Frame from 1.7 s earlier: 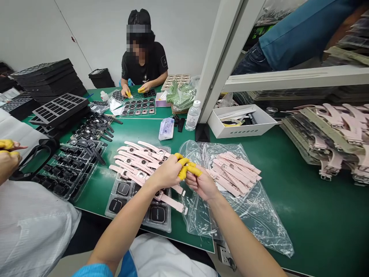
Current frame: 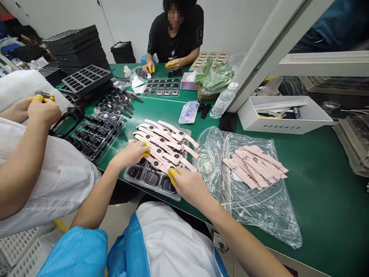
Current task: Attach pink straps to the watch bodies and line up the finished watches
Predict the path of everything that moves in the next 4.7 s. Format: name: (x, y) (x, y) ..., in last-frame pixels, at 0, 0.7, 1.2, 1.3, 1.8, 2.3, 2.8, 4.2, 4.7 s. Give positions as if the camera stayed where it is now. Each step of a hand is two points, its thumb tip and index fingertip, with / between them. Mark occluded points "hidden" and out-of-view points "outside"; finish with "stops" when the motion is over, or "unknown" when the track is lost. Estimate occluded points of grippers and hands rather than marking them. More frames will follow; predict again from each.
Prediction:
rose gold smartwatch body: (141, 158) (140, 158) (138, 145) (155, 136) (198, 142) (199, 142) (197, 144) (200, 143) (201, 146)
pink watch strap pair: hidden (247, 171) (267, 162) (248, 153) (201, 149) (203, 148) (202, 149) (203, 148) (203, 151)
left hand: (146, 153)/(147, 156) (138, 159)/(142, 156) (138, 149)/(140, 145) (155, 142)/(157, 137) (190, 147)/(207, 141) (193, 144)/(207, 139) (197, 147)/(203, 145) (194, 145)/(209, 139) (200, 148)/(209, 142)
right hand: (173, 175)/(172, 180) (248, 179)/(246, 178) (261, 161)/(260, 162) (245, 149)/(240, 153) (200, 145)/(197, 151) (205, 142)/(202, 149) (203, 142)/(202, 150) (204, 144)/(204, 149) (204, 143)/(206, 150)

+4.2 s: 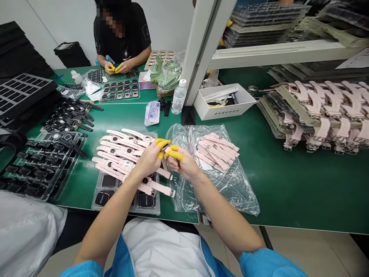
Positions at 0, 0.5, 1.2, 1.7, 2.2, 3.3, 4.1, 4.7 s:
rose gold smartwatch body: (165, 148) (166, 151) (155, 137) (108, 184) (106, 180) stops
rose gold smartwatch body: (146, 200) (146, 200) (146, 200) (146, 200) (146, 200) (162, 139) (167, 147) (167, 147)
pink watch strap pair: (170, 152) (170, 155) (165, 143) (123, 192) (123, 186) hidden hidden hidden
pink watch strap pair: hidden hidden hidden (216, 148) (214, 142) (171, 152) (166, 149) (169, 149)
left hand: (160, 152)/(172, 142) (165, 154)/(173, 145) (141, 137)/(148, 135) (97, 187)/(103, 188) (102, 175)/(101, 176) (160, 146)/(165, 138) (161, 151)/(171, 142) (165, 151)/(172, 142)

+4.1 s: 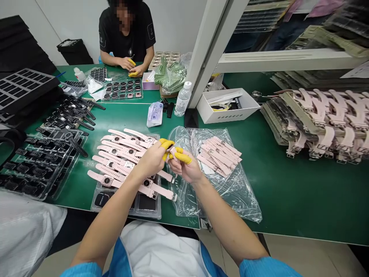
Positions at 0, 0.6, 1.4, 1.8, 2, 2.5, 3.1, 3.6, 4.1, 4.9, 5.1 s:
rose gold smartwatch body: (170, 149) (170, 149) (154, 137) (162, 143) (169, 149) (169, 148) (171, 148) (170, 153) (169, 155) (152, 159) (143, 202)
pink watch strap pair: (174, 153) (176, 152) (166, 153) (172, 157) (172, 156) (174, 157) (177, 152) (176, 156) (171, 162) (162, 172) (154, 217)
left hand: (164, 153)/(174, 144) (168, 153)/(175, 145) (157, 137)/(154, 136) (163, 146)/(167, 139) (165, 155)/(177, 145) (166, 151)/(176, 143) (165, 154)/(177, 144) (169, 156)/(175, 150) (169, 157)/(174, 152) (134, 157)/(141, 159) (129, 191)/(133, 194)
right hand: (175, 153)/(173, 158) (176, 151)/(175, 157) (169, 154)/(167, 163) (174, 150)/(176, 155) (171, 154)/(173, 160) (176, 149)/(180, 156) (174, 151)/(175, 157) (172, 151)/(176, 158) (172, 152)/(177, 159) (173, 168)/(171, 168) (167, 209)/(161, 205)

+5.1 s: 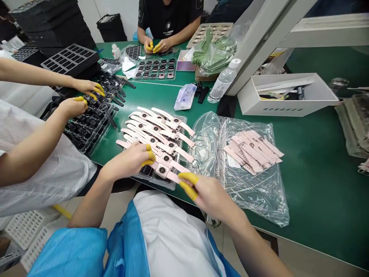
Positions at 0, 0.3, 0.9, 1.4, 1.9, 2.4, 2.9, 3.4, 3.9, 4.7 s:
rose gold smartwatch body: hidden hidden hidden (151, 142) (197, 127) (196, 127) (198, 129) (194, 133) (170, 104) (197, 131)
pink watch strap pair: hidden hidden (246, 146) (266, 144) (196, 133) (204, 132) (202, 131) (200, 134) (186, 125) (201, 133)
left hand: (150, 158)/(153, 162) (153, 162)/(154, 164) (143, 166)/(141, 168) (154, 145)/(155, 138) (186, 131)/(206, 123) (189, 129)/(206, 122) (192, 131)/(208, 124) (195, 133)/(203, 130) (181, 104)/(176, 105) (192, 131)/(207, 125)
right hand: (183, 180)/(178, 176) (182, 189)/(179, 186) (253, 153)/(259, 148) (270, 141)/(275, 144) (197, 132)/(193, 137) (205, 130)/(202, 136) (205, 129)/(201, 134) (200, 130)/(200, 137) (198, 132)/(192, 144) (203, 129)/(202, 136)

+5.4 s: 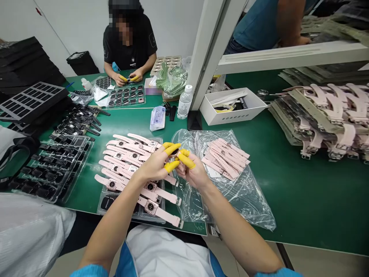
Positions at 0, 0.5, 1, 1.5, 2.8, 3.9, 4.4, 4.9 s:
rose gold smartwatch body: (174, 154) (153, 151) (127, 211) (129, 205) stops
rose gold smartwatch body: (107, 203) (108, 202) (108, 202) (109, 201) (164, 148) (171, 156) (169, 159) (163, 151)
pink watch strap pair: (178, 157) (166, 155) (140, 214) hidden hidden hidden hidden hidden
pink watch strap pair: hidden hidden hidden (212, 165) (176, 156) (176, 159) (173, 161) (173, 163)
left hand: (174, 159)/(184, 147) (138, 153)/(144, 154) (116, 200)/(121, 204) (104, 204)/(110, 199) (164, 151)/(170, 142) (171, 162)/(177, 157) (170, 163)/(174, 162) (166, 151)/(165, 148)
right hand: (177, 155)/(178, 160) (172, 162)/(173, 167) (146, 218)/(152, 220) (201, 177)/(201, 172) (175, 157)/(173, 158) (175, 157)/(178, 165) (173, 160)/(180, 171) (174, 161)/(174, 170)

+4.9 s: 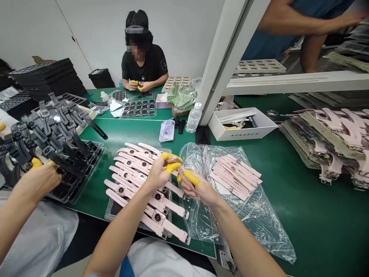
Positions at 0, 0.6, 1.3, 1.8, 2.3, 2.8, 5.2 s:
smartwatch with pink strap: (141, 193) (141, 193) (141, 193) (141, 193) (141, 193) (141, 193) (140, 182)
rose gold smartwatch body: (121, 190) (121, 190) (121, 190) (121, 190) (121, 190) (121, 190) (121, 169)
rose gold smartwatch body: (158, 218) (158, 218) (158, 218) (158, 218) (158, 218) hidden (156, 233)
rose gold smartwatch body: (174, 161) (167, 155) (183, 167) (184, 170) (173, 157) (126, 208) (112, 192)
pink watch strap pair: (183, 174) (184, 172) (187, 171) (186, 167) (185, 164) (139, 214) hidden
clear plastic watch tray: (141, 190) (141, 190) (141, 190) (141, 190) (141, 190) (141, 190) (145, 177)
left hand: (177, 161)/(175, 159) (170, 156)/(171, 150) (179, 171)/(191, 163) (183, 173)/(190, 166) (166, 156)/(176, 148) (111, 200)/(116, 203) (132, 213)/(122, 179)
right hand: (183, 171)/(183, 182) (190, 168)/(192, 174) (186, 169)/(186, 174) (185, 169)/(188, 175) (188, 171)/(187, 171) (150, 214)/(150, 213) (205, 175)/(224, 162)

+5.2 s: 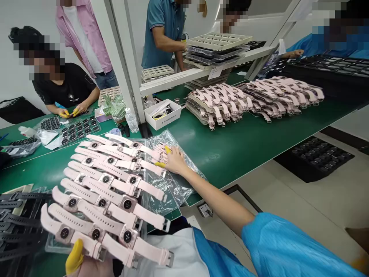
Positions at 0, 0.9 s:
rose gold smartwatch body: (96, 234) (93, 241)
rose gold smartwatch body: (65, 233) (61, 242)
left hand: (96, 236)/(75, 212) (69, 247)/(64, 226)

